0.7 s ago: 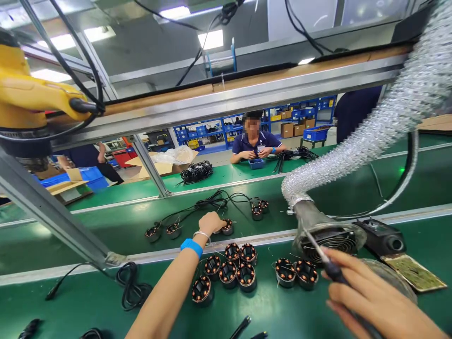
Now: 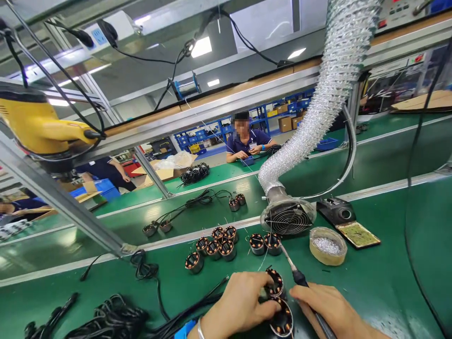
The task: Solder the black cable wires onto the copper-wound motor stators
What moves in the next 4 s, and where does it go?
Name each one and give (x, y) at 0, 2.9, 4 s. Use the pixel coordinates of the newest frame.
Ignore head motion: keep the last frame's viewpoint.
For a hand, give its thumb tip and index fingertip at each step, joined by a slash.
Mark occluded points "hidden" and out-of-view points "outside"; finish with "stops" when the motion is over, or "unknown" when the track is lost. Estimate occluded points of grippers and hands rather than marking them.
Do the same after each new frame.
copper-wound motor stator: (280, 318) (299, 330) (290, 323)
thin silver solder wire: hidden (250, 237) (254, 219)
left hand: (269, 307)/(269, 294) outside (293, 314)/(289, 326)
right hand: (304, 299)/(290, 300) (298, 337)/(291, 306) unknown

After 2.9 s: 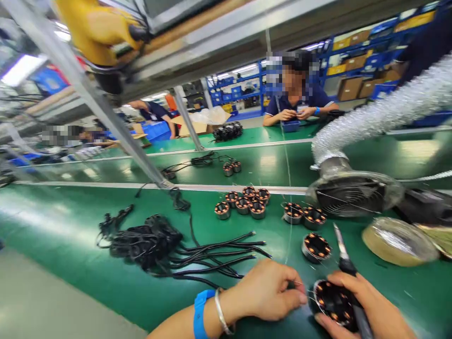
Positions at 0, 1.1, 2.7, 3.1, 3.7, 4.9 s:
soldering iron: (349, 269) hidden hidden hidden (337, 269) (340, 264)
copper-wound motor stator: (333, 304) (327, 295) hidden hidden (332, 309) (328, 301)
black cable: (198, 279) (198, 279) (183, 282) (211, 280) (253, 255) (285, 264)
thin silver solder wire: (288, 202) (299, 185) (195, 200) (225, 195) (276, 192) (290, 223)
left hand: (311, 306)/(304, 301) (332, 289)/(319, 295) (188, 286)/(188, 287) (219, 287)/(221, 285) (248, 260)/(238, 267) (291, 247)/(289, 273)

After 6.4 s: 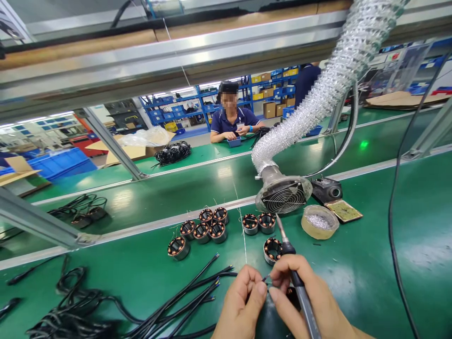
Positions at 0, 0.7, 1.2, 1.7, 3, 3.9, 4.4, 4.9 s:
soldering iron: (295, 273) (279, 278) (291, 279) (297, 281) (341, 298) (338, 330) outside (339, 338)
black cable: (260, 283) (260, 294) (261, 303) (260, 292) (251, 291) stops
thin silver solder wire: (242, 231) (254, 227) (225, 244) (222, 217) (240, 240) stops
left hand: (266, 282)/(260, 293) (276, 303)/(278, 303) (272, 303)/(270, 312) (269, 283)/(261, 301) stops
right hand: (276, 290)/(274, 280) (275, 291)/(265, 296) (279, 290)/(270, 286) (285, 284)/(278, 281) (318, 291)/(309, 288) (327, 327)/(309, 312) (323, 331)/(305, 319) (327, 328)/(309, 316)

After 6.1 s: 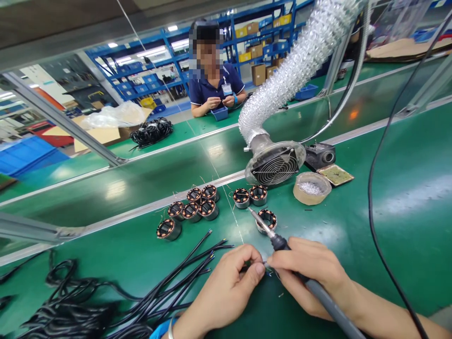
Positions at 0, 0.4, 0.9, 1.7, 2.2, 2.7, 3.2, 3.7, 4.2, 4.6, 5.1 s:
soldering iron: (297, 267) (293, 276) (298, 268) (356, 279) (354, 285) (361, 307) (355, 315) (359, 312) (357, 288) (345, 276) (305, 283)
black cable: (246, 268) (255, 274) (212, 294) (216, 293) (216, 293) (217, 291) (217, 291) (217, 292) (216, 293) (216, 293) (215, 296)
thin silver solder wire: (233, 217) (211, 195) (211, 201) (211, 210) (213, 211) (214, 211) (214, 211) (215, 211) (215, 212) (216, 212) (223, 211)
left hand: (266, 262)/(261, 275) (269, 262)/(258, 280) (265, 257)/(256, 276) (267, 262)/(261, 280) (266, 261)/(260, 281) (267, 264)/(261, 285) (270, 263)/(263, 285) (269, 262)/(263, 284) (268, 263)/(262, 285) (268, 262)/(262, 284) (272, 272)/(270, 291)
right hand: (283, 259)/(267, 266) (284, 270)/(264, 274) (284, 260)/(269, 261) (329, 275)/(314, 267) (328, 283)/(313, 277) (338, 302)/(320, 292) (330, 307)/(313, 299) (339, 304)/(321, 296) (343, 286)/(328, 264) (322, 275)/(314, 262) (292, 276)/(276, 285)

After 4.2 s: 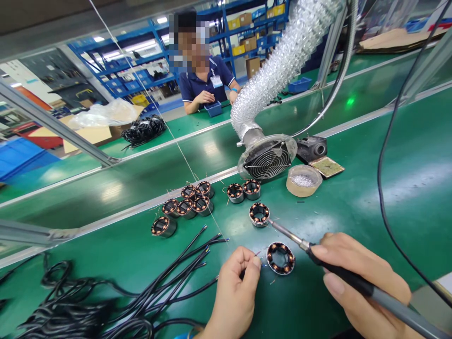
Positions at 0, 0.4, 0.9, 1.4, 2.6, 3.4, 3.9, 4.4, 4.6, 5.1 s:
soldering iron: (339, 271) (329, 261) (293, 270) (292, 278) (351, 291) (344, 317) (350, 312) (347, 229) (348, 227) (284, 254)
black cable: (210, 284) (209, 285) (207, 288) (211, 283) (244, 269) (249, 265) (249, 265) (251, 264) (252, 262) (248, 262)
thin silver solder wire: (208, 207) (209, 208) (216, 206) (219, 208) (218, 204) (219, 205) (221, 205) (222, 204) (221, 203) (213, 202)
left hand: (260, 254)/(255, 275) (260, 253)/(255, 274) (263, 262)/(262, 281) (267, 260)/(255, 277) (262, 257)/(257, 276) (263, 254)/(256, 276) (265, 255)/(257, 277) (265, 255)/(255, 277) (266, 254)/(258, 276) (266, 259)/(255, 268)
right hand: (327, 271)/(313, 251) (309, 262)/(299, 249) (282, 265)/(265, 273) (283, 269)/(266, 272) (326, 284)/(312, 279) (325, 301)/(306, 296) (330, 297)/(310, 292) (329, 215)/(325, 201) (327, 221)/(319, 210) (279, 257)/(266, 262)

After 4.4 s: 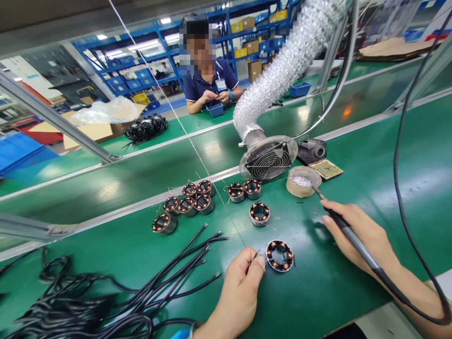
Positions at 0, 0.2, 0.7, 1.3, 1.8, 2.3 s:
soldering iron: (345, 228) (346, 226) (283, 251) (284, 248) (281, 249) (288, 240)
black cable: (251, 261) (252, 259) (248, 258) (255, 254) (241, 262) (248, 281)
left hand: (265, 253)/(255, 274) (266, 251)/(258, 273) (266, 256)/(255, 266) (262, 252)/(259, 263) (261, 254)/(264, 260) (247, 238)/(251, 242)
right hand: (328, 215)/(324, 201) (326, 220)/(318, 209) (278, 255)/(266, 259) (275, 252)/(267, 250) (271, 252)/(258, 251) (276, 253)/(267, 245)

